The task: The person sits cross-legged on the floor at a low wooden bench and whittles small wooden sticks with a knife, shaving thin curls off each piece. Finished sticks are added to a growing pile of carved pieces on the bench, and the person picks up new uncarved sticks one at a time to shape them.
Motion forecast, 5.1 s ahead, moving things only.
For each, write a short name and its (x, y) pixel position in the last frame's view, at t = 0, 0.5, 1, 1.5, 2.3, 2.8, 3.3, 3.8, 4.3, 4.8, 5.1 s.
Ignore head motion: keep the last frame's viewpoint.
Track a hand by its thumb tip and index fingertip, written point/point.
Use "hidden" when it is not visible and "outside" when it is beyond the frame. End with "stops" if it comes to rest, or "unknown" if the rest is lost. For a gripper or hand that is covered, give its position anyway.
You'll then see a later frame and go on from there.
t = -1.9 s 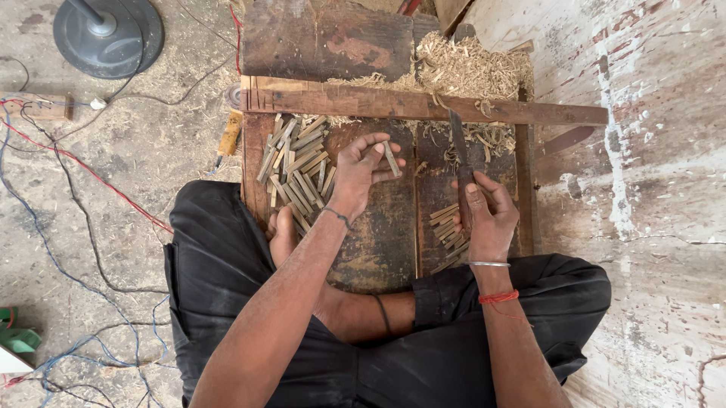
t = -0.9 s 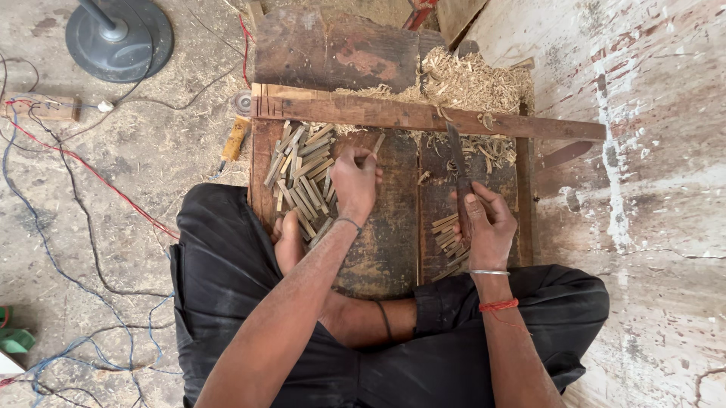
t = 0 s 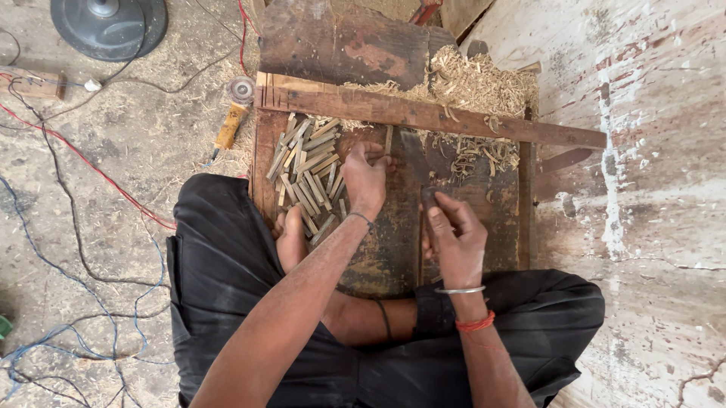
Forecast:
dark flat-bladed knife: (424, 184) (412, 193) (412, 201) (414, 208) (414, 193) (414, 177) (410, 179) (415, 200) (415, 197) (415, 193) (414, 187)
left hand: (385, 159)/(381, 150) (385, 162)/(379, 153) (380, 163)/(375, 160) (382, 167)/(374, 165) (379, 166)/(375, 164) (382, 162)/(379, 153) (382, 171)/(377, 161) stops
right hand: (433, 209)/(435, 197) (421, 215)/(420, 202) (419, 226)/(419, 213) (417, 236)/(419, 223) (416, 226)/(418, 216) (417, 200)/(417, 190) (414, 205)/(418, 196) (418, 220)/(418, 211) (423, 223)/(425, 217) (420, 222)/(420, 212) (416, 216)/(417, 206)

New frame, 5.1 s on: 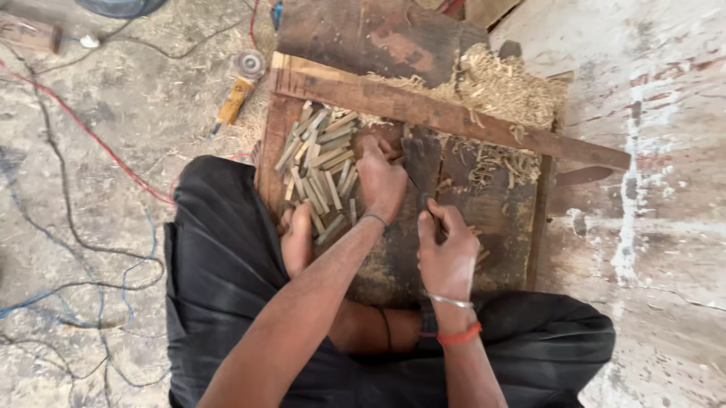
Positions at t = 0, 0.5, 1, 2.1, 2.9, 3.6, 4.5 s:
dark flat-bladed knife: (425, 188) (426, 177) (426, 179) (426, 175) (429, 194) (431, 166) (424, 175)
left hand: (391, 163)/(387, 154) (401, 159)/(388, 151) (399, 161)/(387, 154) (400, 161)/(390, 151) (397, 155)/(393, 143) (407, 149)/(395, 141) (400, 160)/(391, 150)
right hand: (424, 219)/(425, 208) (429, 199)/(430, 192) (428, 195)/(434, 189) (422, 200)/(425, 194) (427, 219)/(428, 210) (431, 179)/(432, 175) (423, 198)/(424, 191)

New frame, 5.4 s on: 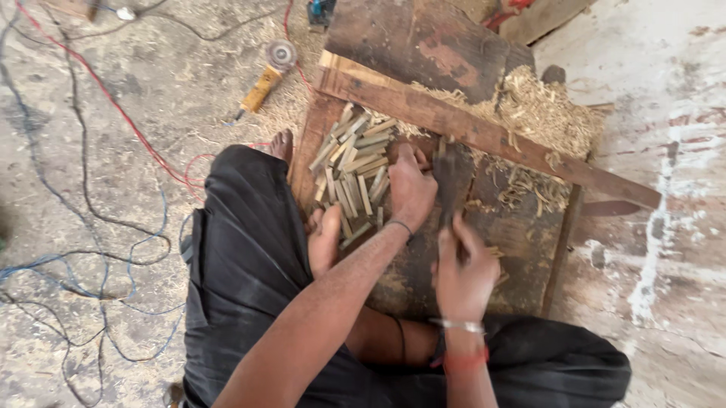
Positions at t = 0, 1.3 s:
right hand: (443, 229)/(453, 212) (472, 213)/(468, 200)

